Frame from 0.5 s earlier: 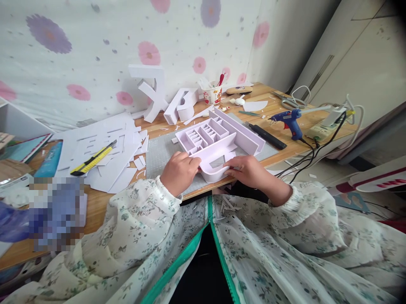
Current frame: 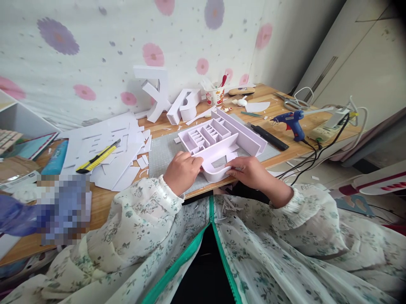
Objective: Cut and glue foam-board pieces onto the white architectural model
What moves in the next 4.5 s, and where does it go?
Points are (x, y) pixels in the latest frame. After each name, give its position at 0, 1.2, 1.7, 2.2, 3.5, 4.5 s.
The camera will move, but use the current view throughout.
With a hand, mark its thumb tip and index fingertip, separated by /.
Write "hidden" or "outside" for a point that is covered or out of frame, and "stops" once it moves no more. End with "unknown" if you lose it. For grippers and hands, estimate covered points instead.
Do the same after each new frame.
left hand: (199, 165)/(200, 165) (212, 178)/(211, 174) (215, 180)/(212, 171) (213, 177)/(212, 173) (196, 169)/(199, 170) (198, 178)/(204, 164)
right hand: (228, 172)/(225, 172) (232, 170)/(224, 167) (230, 169)/(225, 170) (229, 169)/(226, 171) (212, 180)/(216, 181) (221, 173)/(214, 167)

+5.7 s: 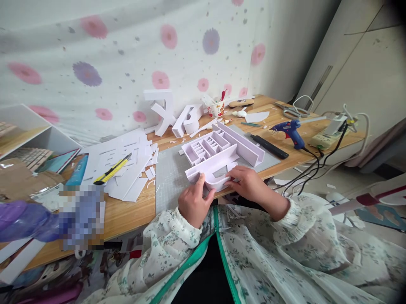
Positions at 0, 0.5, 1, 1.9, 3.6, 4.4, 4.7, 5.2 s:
blue hot glue gun: (289, 128) (289, 128) (288, 128) (217, 152) (242, 134) (292, 130) stops
left hand: (212, 187)/(203, 173) (211, 188)/(204, 175) (209, 188)/(203, 175) (209, 190)/(204, 175) (208, 191)/(204, 176) (199, 189)/(202, 175) stops
right hand: (227, 181)/(227, 182) (228, 180)/(226, 178) (291, 136)/(299, 131) (223, 160)/(217, 158) (243, 147)/(242, 146) (282, 138)/(290, 140) (303, 143)/(309, 139) (239, 155)/(236, 153)

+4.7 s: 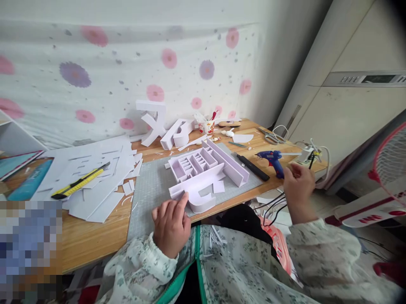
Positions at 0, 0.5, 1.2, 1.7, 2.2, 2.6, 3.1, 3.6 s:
left hand: (181, 212)/(187, 195) (181, 212)/(187, 195) (183, 215)/(188, 195) (174, 220)/(184, 207) (192, 201)/(197, 198) (193, 200)/(192, 204) (193, 201)/(191, 204) (190, 200)/(189, 205)
right hand: (281, 168)/(286, 165) (225, 175)/(223, 173) (192, 215)/(189, 202) (213, 203)/(210, 197) (212, 206)/(211, 202) (208, 208)/(210, 205) stops

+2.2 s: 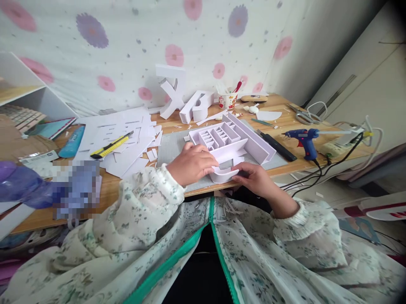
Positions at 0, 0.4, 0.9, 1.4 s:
left hand: (214, 170)/(218, 168) (214, 170)/(213, 174) (214, 171)/(211, 174) (210, 171)/(209, 175)

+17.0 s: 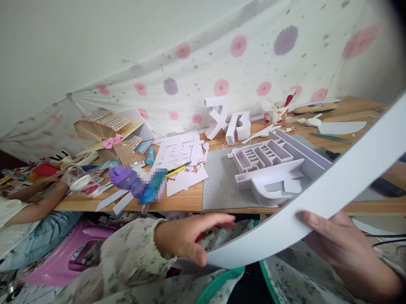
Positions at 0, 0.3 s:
long white foam-board strip: (324, 196) (328, 161)
left hand: (213, 256)/(233, 219) (235, 235)/(264, 237)
right hand: (299, 213)/(285, 206) (285, 202)/(274, 204)

